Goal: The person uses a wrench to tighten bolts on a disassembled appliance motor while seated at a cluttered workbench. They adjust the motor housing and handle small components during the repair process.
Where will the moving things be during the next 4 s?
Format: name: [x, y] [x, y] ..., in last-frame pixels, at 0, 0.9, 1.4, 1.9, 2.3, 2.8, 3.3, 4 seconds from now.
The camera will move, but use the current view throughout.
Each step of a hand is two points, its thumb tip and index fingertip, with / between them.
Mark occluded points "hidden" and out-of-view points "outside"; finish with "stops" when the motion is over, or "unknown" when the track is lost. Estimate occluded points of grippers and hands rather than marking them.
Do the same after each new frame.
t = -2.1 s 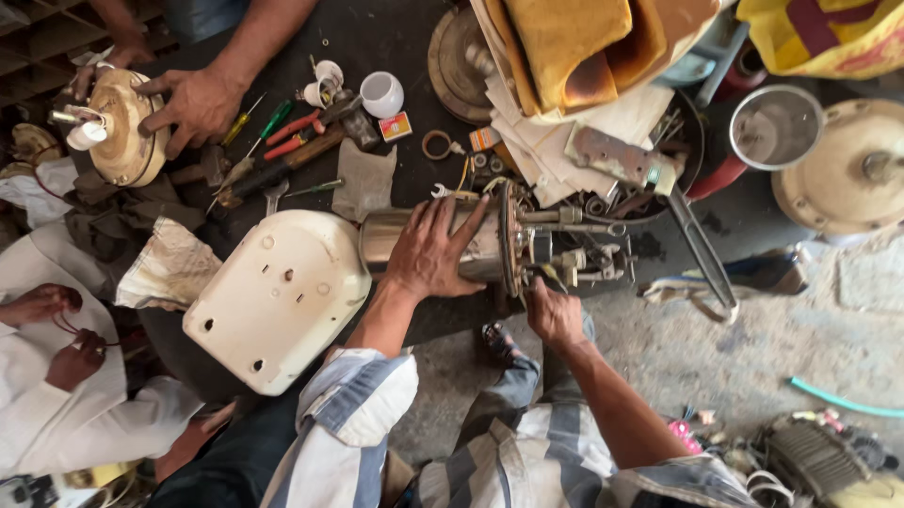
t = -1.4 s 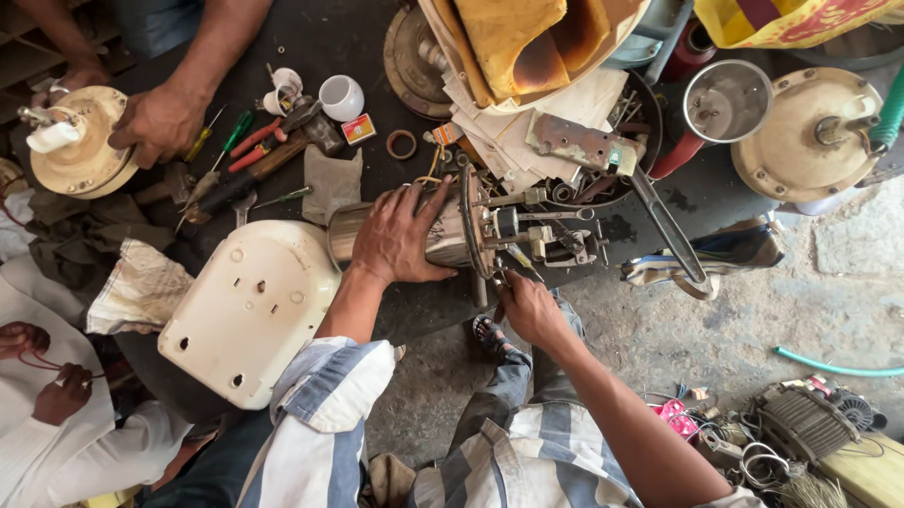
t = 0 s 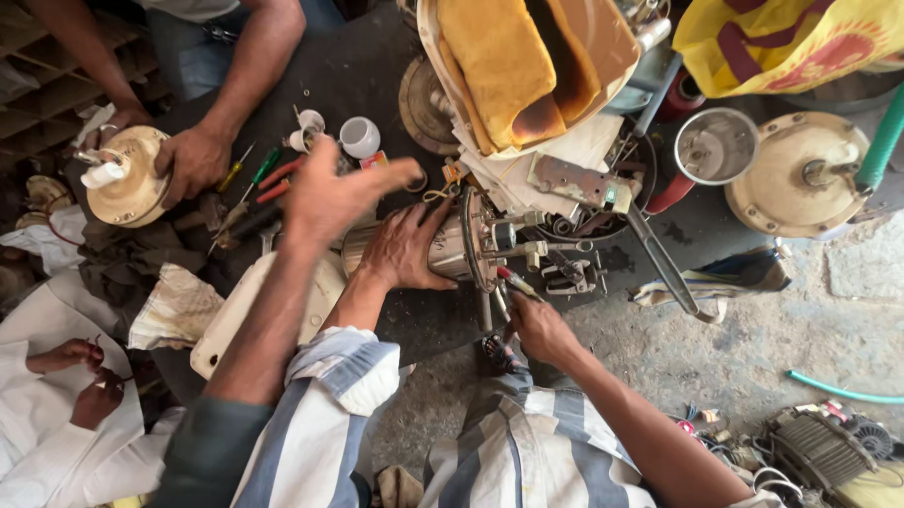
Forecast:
steel cylindrical appliance housing with flange and fittings: [449, 246] [474, 246] [467, 267] [467, 268] [464, 265] [454, 268] [451, 245] [446, 250]
slim steel wrench: [503, 303] [547, 242] [564, 281] [559, 278] [548, 272] [538, 276] [523, 265] [522, 267]
left hand: [450, 287]/[446, 194] [484, 281]/[460, 200] [511, 282]/[468, 205] [534, 283]/[475, 197] [529, 277]/[466, 190] [526, 289]/[479, 203] [500, 270]/[485, 176] [498, 272]/[484, 175]
right hand: [513, 306]/[508, 292] [531, 251]/[530, 247] [572, 288]/[563, 273] [565, 287]/[565, 286] [559, 281]/[557, 276] [551, 296]/[540, 273] [530, 285]/[526, 265] [530, 288]/[525, 265]

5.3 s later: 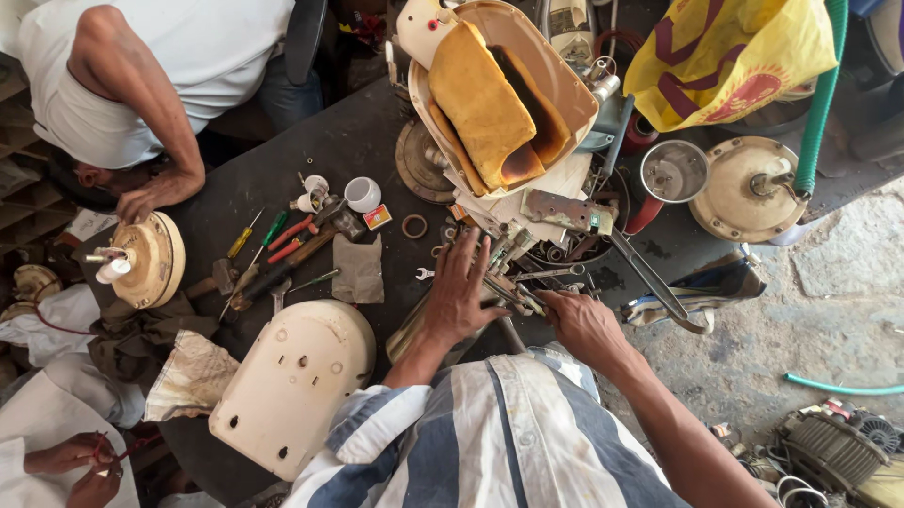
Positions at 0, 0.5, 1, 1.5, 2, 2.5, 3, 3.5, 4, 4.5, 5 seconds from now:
slim steel wrench: [535, 301] [520, 300] [537, 309] [539, 313] [533, 308] [526, 303] [519, 294] [524, 297] [533, 315] [530, 325] [525, 328]
left hand: [510, 318]/[483, 238] [519, 312]/[490, 228] [532, 319]/[506, 252] [525, 322]/[516, 259] [510, 296]/[525, 258] [507, 319]/[496, 237] [506, 316]/[492, 221] [517, 320]/[500, 230] [526, 308]/[522, 247] [517, 311]/[518, 252] [508, 316]/[520, 277]
right hand: [549, 311]/[534, 291] [531, 301]/[545, 311] [558, 320]/[549, 314] [561, 329]/[546, 310] [547, 320]/[543, 315] [543, 323]/[532, 299] [531, 313]/[536, 313] [534, 310]/[542, 314] [544, 334]/[548, 333] [537, 341]/[546, 345] [539, 362]/[541, 360]

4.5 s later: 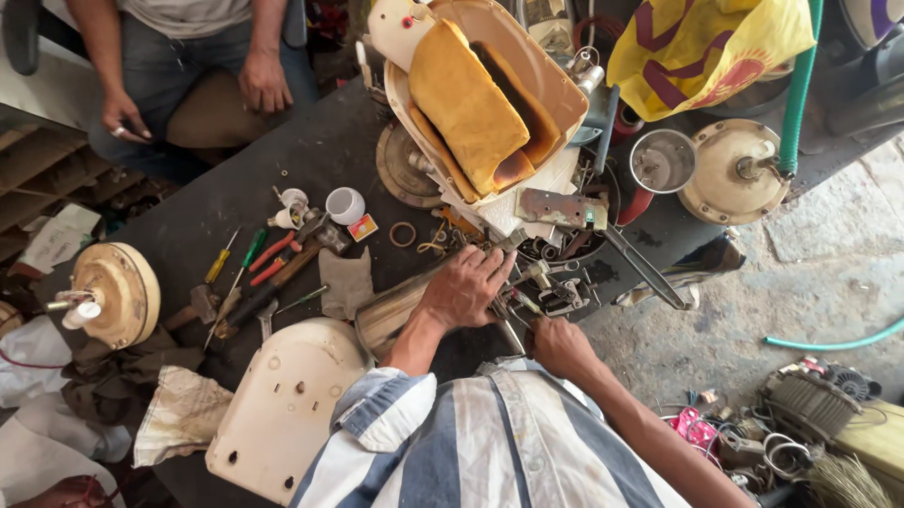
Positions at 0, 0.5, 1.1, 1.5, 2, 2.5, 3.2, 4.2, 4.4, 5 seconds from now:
slim steel wrench: [524, 319] [521, 323] [518, 327] [544, 310] [528, 319] [509, 303] [518, 300] hidden hidden [538, 281]
left hand: [513, 310]/[509, 250] [504, 316]/[514, 275] [512, 342]/[503, 274] [492, 314]/[499, 246] [487, 306]/[500, 232] [495, 309]/[499, 230] [501, 310]/[494, 226] [486, 284]/[426, 241] [490, 289]/[422, 243] [487, 286]/[417, 254]
right hand: [533, 334]/[541, 337] [536, 354]/[538, 353] [527, 335]/[526, 331] [554, 317]/[536, 310] [524, 313]/[518, 300] [532, 302]/[537, 313] [537, 301]/[541, 307] [505, 266]/[492, 259] [503, 273]/[489, 255] [559, 252]/[557, 246]

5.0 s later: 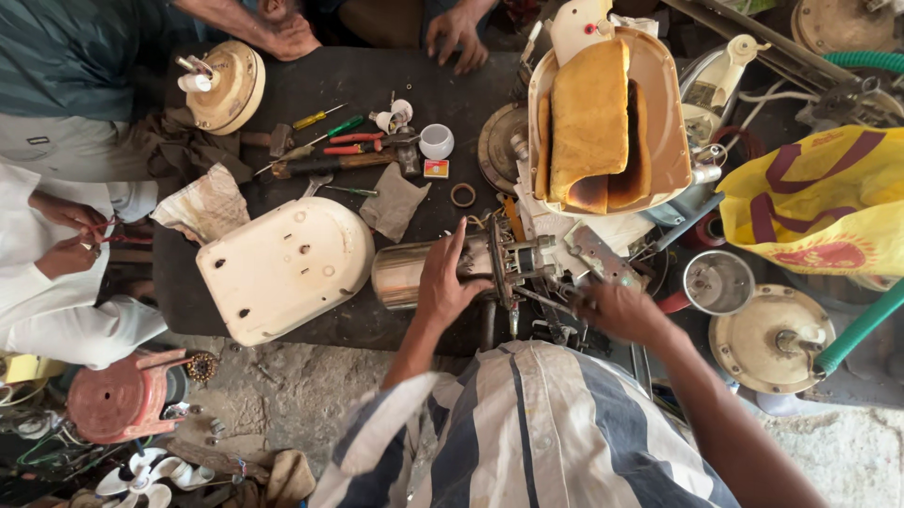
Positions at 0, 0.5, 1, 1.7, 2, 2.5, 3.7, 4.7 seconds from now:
slim steel wrench: [545, 301] [543, 301] [528, 319] stops
left hand: [497, 290]/[463, 221] [488, 288]/[467, 242] [487, 283]/[466, 236] [497, 277]/[476, 232] [501, 276]/[478, 229] stops
right hand: [575, 307]/[576, 303] [565, 330]/[571, 325] [547, 285]/[560, 279] [520, 268]/[520, 257] [523, 255]/[522, 252] [518, 269]/[518, 243] [522, 265]/[532, 246] [529, 262]/[534, 253]

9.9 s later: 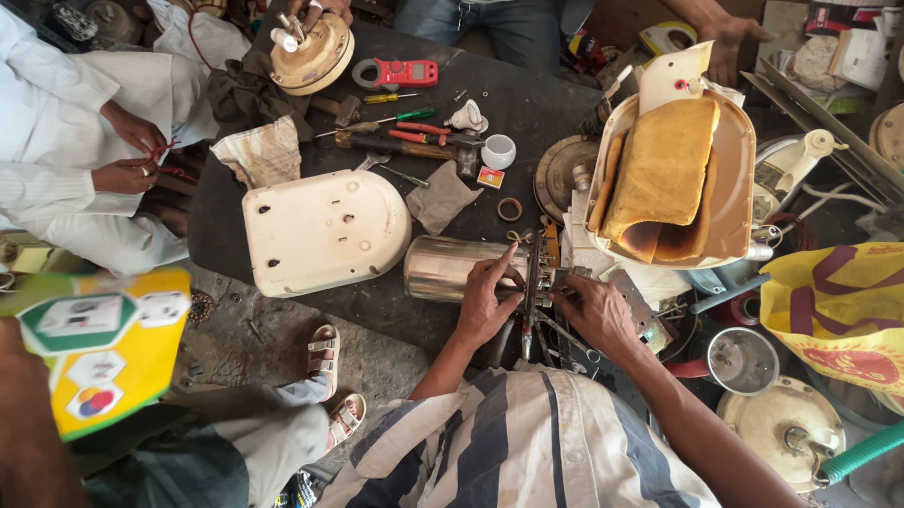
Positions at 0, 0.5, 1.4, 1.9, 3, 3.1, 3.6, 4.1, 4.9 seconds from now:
left hand: [521, 299]/[516, 244] [522, 299]/[518, 246] [478, 276]/[488, 237] [487, 312]/[469, 266] [518, 322]/[508, 274] [519, 321]/[507, 273] [523, 322]/[510, 274] [494, 294]/[478, 252] [467, 221]/[477, 194]
right hand: [553, 296]/[562, 289] [547, 292]/[556, 291] [551, 299]/[553, 292] [545, 301]/[537, 288] [540, 320]/[532, 305] [540, 320]/[535, 305] [556, 325]/[563, 311] [575, 319]/[571, 308] [584, 307]/[583, 299]

